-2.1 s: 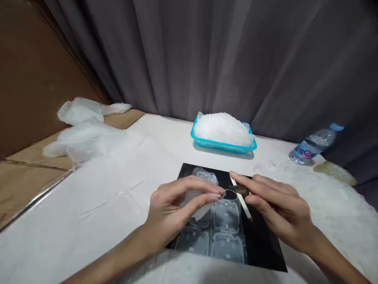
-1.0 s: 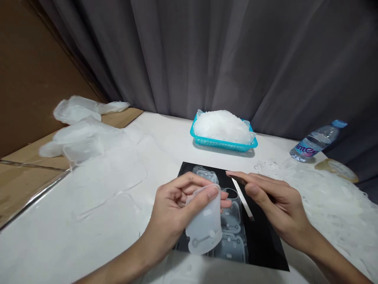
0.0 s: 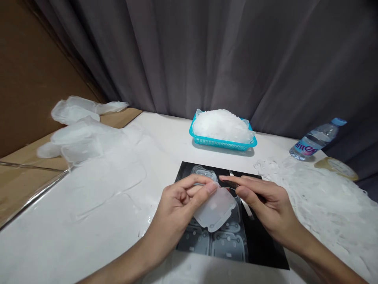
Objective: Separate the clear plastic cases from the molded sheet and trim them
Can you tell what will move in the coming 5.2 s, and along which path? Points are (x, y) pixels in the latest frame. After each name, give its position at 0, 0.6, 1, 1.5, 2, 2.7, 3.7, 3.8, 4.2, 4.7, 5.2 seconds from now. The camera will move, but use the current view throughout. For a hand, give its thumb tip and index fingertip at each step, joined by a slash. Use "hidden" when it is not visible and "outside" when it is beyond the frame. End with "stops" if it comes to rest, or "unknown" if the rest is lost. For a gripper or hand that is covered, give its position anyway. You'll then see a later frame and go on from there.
clear plastic case: (214, 209) (217, 213) (212, 203) (209, 202) (205, 211) (205, 217) (206, 217) (206, 217) (206, 217) (207, 219) (203, 216)
pink thread snips: (233, 185) (234, 181) (245, 198) (233, 185) (233, 189) (231, 194) (231, 195) (231, 195) (231, 195) (232, 191) (235, 192)
left hand: (218, 185)/(218, 193) (220, 186)/(220, 192) (217, 184)/(213, 188) (217, 186)/(218, 195) (214, 185)/(210, 191) (215, 188)/(215, 192) (217, 190)/(215, 195) (217, 190)/(214, 194) (216, 191)/(215, 195) (217, 190)/(215, 194) (219, 195)/(217, 198)
right hand: (236, 190)/(222, 177) (233, 186)/(220, 175) (244, 204)/(229, 205) (239, 188)/(224, 205) (234, 193)/(220, 205) (228, 202)/(219, 206) (228, 202)/(214, 197) (227, 202)/(214, 196) (226, 202)/(212, 197) (228, 196)/(218, 200) (235, 200)/(224, 200)

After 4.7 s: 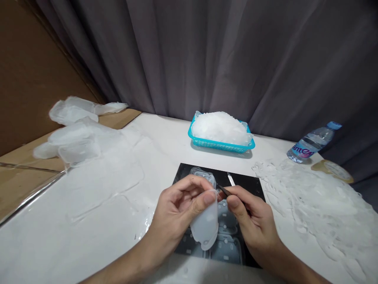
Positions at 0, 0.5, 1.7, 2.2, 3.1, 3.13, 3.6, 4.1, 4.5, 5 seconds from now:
clear plastic case: (204, 221) (201, 219) (200, 212) (199, 204) (235, 177) (244, 169) hidden hidden hidden hidden
pink thread snips: (229, 193) (231, 194) (241, 167) (243, 164) (244, 169) stops
left hand: (214, 192)/(212, 196) (216, 198)/(214, 200) (215, 194)/(214, 198) (213, 189)/(215, 190) (212, 193)/(215, 192) (212, 196)/(215, 191) (216, 211)/(211, 182) (214, 206)/(203, 179) (213, 206)/(206, 177) (214, 207)/(207, 178)
right hand: (226, 198)/(215, 203) (232, 202)/(222, 203) (237, 173)/(233, 168) (245, 166)/(241, 162) (242, 170)/(239, 173) (252, 165)/(248, 166) (323, 183)/(321, 179) (310, 161)/(321, 170) (273, 159)/(275, 161) (239, 170)/(240, 170)

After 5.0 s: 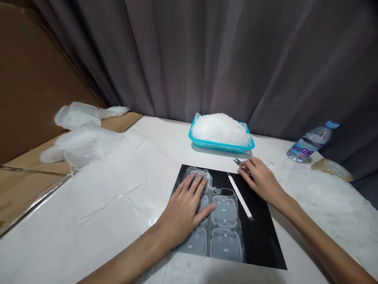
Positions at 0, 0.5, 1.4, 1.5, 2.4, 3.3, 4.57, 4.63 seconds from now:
white craft knife: (240, 196) (240, 196) (240, 196) (240, 196) (240, 196) (251, 210) (250, 217) (242, 216)
left hand: (215, 206)/(208, 178) (216, 206)/(207, 177) (209, 195)/(209, 172) (206, 193)/(206, 171) (206, 202)/(209, 173) (198, 206)/(202, 174) (202, 202)/(202, 182) (202, 202)/(202, 182)
right hand: (239, 170)/(241, 170) (223, 187)/(222, 188) (233, 187)/(237, 178) (234, 189)/(237, 180) (244, 197)/(239, 178) (248, 195)/(239, 166) (248, 198)/(234, 178) (245, 198)/(232, 182)

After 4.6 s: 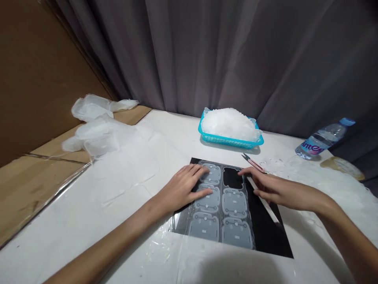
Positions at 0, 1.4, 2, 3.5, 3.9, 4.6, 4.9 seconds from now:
white craft knife: (263, 200) (237, 193) (239, 192) (231, 206) (234, 203) (251, 173) (255, 169)
clear plastic case: (211, 175) (211, 175) (211, 175) (211, 175) (211, 175) (204, 175) (196, 169)
left hand: (213, 192)/(212, 173) (212, 192)/(212, 175) (211, 192)/(213, 175) (212, 195)/(212, 173) (211, 193)/(206, 160) (215, 178)/(212, 162) (208, 165)/(210, 169)
right hand: (254, 190)/(241, 175) (218, 186)/(215, 185) (218, 186)/(217, 186) (215, 189)/(208, 181) (220, 174)/(216, 174) (220, 169)/(209, 163) (227, 151)/(222, 158)

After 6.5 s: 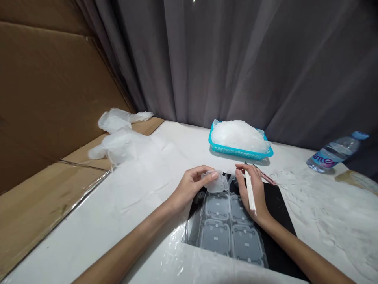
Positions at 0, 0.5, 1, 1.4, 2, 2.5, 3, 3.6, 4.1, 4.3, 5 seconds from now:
white craft knife: (250, 190) (250, 214) (259, 213) (261, 211) (257, 207) (256, 205) (257, 207) (253, 215) (253, 212) (258, 193) (267, 146)
clear plastic case: (216, 182) (217, 192) (223, 194) (223, 192) (224, 190) (227, 187) (229, 185) (228, 190) (230, 193) (235, 171) hidden
left hand: (219, 172)/(220, 176) (224, 186)/(221, 189) (221, 181)/(219, 186) (219, 178)/(216, 184) (219, 177)/(217, 184) (222, 178)/(218, 184) (224, 188)/(221, 188) (225, 189)/(225, 190) (219, 187)/(223, 189) (221, 199)/(225, 183) (223, 213)/(228, 187)
right hand: (238, 172)/(235, 169) (230, 189)/(226, 191) (240, 186)/(230, 189) (240, 182)/(232, 190) (238, 180)/(232, 188) (235, 179)/(233, 188) (239, 181)/(234, 187) (230, 190)/(229, 191) (231, 187)/(229, 188) (244, 167)/(241, 169) (260, 129)/(254, 136)

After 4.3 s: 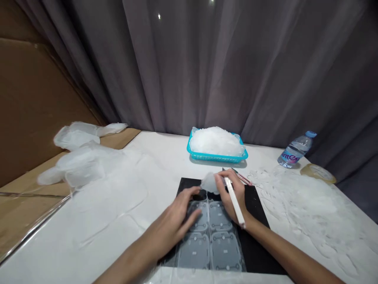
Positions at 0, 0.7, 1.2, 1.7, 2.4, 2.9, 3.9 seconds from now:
white craft knife: (234, 201) (242, 153) (264, 222) (259, 230) (252, 226) (257, 234) (270, 168)
clear plastic case: (220, 216) (220, 216) (221, 209) (222, 208) (222, 206) (222, 206) (247, 156)
left hand: (201, 213)/(205, 195) (205, 227)/(209, 198) (204, 218)/(208, 192) (227, 234)/(222, 204) (225, 230)/(225, 202) (226, 231)/(225, 204) (224, 232)/(217, 190)
right hand: (220, 176)/(218, 179) (235, 137)/(231, 144) (235, 205)/(231, 199) (232, 225)/(233, 223) (229, 223)/(230, 225) (233, 225)/(233, 230) (258, 159)/(252, 161)

